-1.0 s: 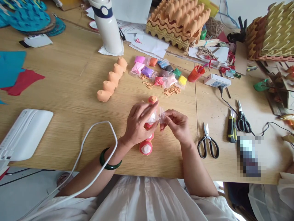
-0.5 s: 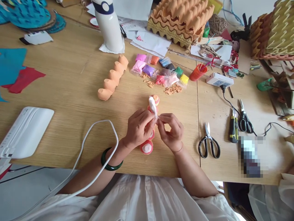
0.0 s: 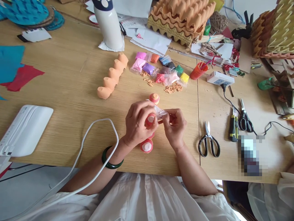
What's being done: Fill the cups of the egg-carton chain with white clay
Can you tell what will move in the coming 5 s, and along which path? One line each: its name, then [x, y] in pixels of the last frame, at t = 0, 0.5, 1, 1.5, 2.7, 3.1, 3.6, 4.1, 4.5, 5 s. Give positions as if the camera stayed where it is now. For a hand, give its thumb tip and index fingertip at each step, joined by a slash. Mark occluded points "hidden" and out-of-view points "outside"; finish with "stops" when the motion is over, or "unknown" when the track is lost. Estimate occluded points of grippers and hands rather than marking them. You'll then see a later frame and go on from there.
small bag of white clay: [158, 112] [157, 115] [154, 115] [155, 116] [153, 119] [152, 114] [151, 112] [153, 113] [151, 115] [150, 124]
left hand: [154, 116]/[157, 113] [162, 120]/[162, 99] [156, 116]/[160, 97] [156, 118]/[162, 99] [153, 120]/[165, 104] [153, 115]/[160, 97] [152, 113]/[156, 96] [155, 115]/[160, 98] [159, 115]/[155, 118] [153, 111]/[151, 118]
right hand: [163, 112]/[164, 116] [164, 109]/[166, 113] [159, 114]/[159, 115] [164, 115]/[154, 113] [155, 122]/[156, 121] [168, 112]/[165, 114] [171, 106]/[171, 106] [159, 112]/[161, 114] [156, 116]/[161, 119] [155, 117]/[159, 123]

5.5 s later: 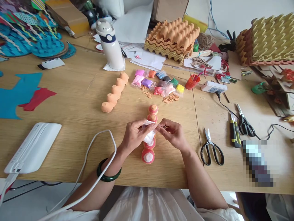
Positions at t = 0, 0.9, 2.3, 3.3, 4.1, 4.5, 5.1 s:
small bag of white clay: [150, 133] [156, 86] stops
left hand: [156, 124]/[154, 130] [137, 110]/[143, 106] [154, 119]/[155, 125] [157, 121]/[156, 125] [150, 115]/[150, 117] [150, 124]/[151, 126] [156, 119]/[155, 127]

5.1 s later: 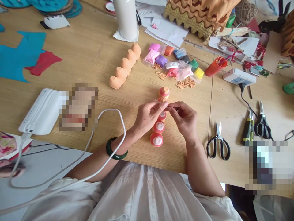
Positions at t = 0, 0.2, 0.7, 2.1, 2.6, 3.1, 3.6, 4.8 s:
small pinch of white clay: [167, 106] hidden hidden [168, 114] [167, 116] hidden hidden hidden
left hand: [170, 102]/[166, 111] [163, 100]/[164, 105] [161, 114]/[153, 103] [168, 109]/[166, 109] [168, 110]/[165, 110] [170, 109]/[164, 109] [166, 108]/[163, 108] [166, 113]/[166, 110]
right hand: [166, 107]/[167, 108] [172, 101]/[172, 105] [171, 106]/[173, 109] [170, 114]/[168, 116] [170, 117]/[166, 119] [172, 116]/[167, 112] [176, 120]/[164, 117] [166, 114]/[168, 123]

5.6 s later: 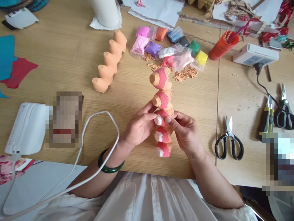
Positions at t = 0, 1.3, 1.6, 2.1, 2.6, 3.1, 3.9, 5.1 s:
left hand: [160, 114]/[168, 99] [168, 122]/[171, 99] [165, 120]/[170, 100] [165, 122]/[164, 94] [160, 117]/[161, 101] [160, 117]/[158, 107] [162, 117]/[161, 112] [162, 117]/[166, 113]
right hand: [165, 115]/[170, 127] [166, 116]/[167, 122] [167, 115]/[166, 122] [166, 116]/[167, 123] [166, 119]/[165, 124] [162, 118]/[162, 120] [167, 117]/[168, 122] [172, 113]/[172, 116]

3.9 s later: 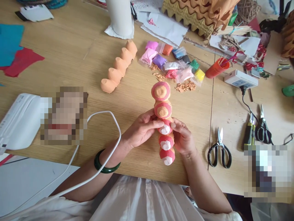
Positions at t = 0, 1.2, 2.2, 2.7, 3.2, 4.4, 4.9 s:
pink and orange egg-carton chain: [164, 125] [169, 125] [167, 126] [164, 125] [167, 122] [162, 118] [159, 119]
left hand: [167, 122]/[165, 118] [167, 122]/[170, 119] [166, 124]/[168, 119] [167, 127]/[164, 123] [166, 119]/[168, 116] [162, 117]/[161, 112] [162, 118]/[158, 114]
right hand: [170, 122]/[169, 127] [175, 120]/[173, 122] [173, 123]/[172, 126] [167, 124]/[168, 128] [172, 117]/[171, 122] [180, 115]/[182, 116] [176, 119]/[177, 119]

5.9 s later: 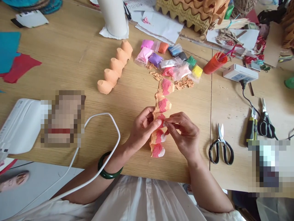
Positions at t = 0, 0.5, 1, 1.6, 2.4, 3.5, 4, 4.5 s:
left hand: [164, 119]/[160, 115] [167, 122]/[160, 116] [167, 120]/[159, 115] [172, 128]/[162, 117] [172, 126]/[163, 118] [163, 122]/[160, 116] [167, 125]/[163, 117] [159, 120]/[163, 117]
right hand: [165, 123]/[162, 123] [165, 124]/[161, 124] [167, 121]/[167, 121] [167, 121]/[169, 124] [168, 124]/[169, 124] [168, 113]/[167, 123] [164, 114]/[166, 122] [164, 120]/[163, 120]

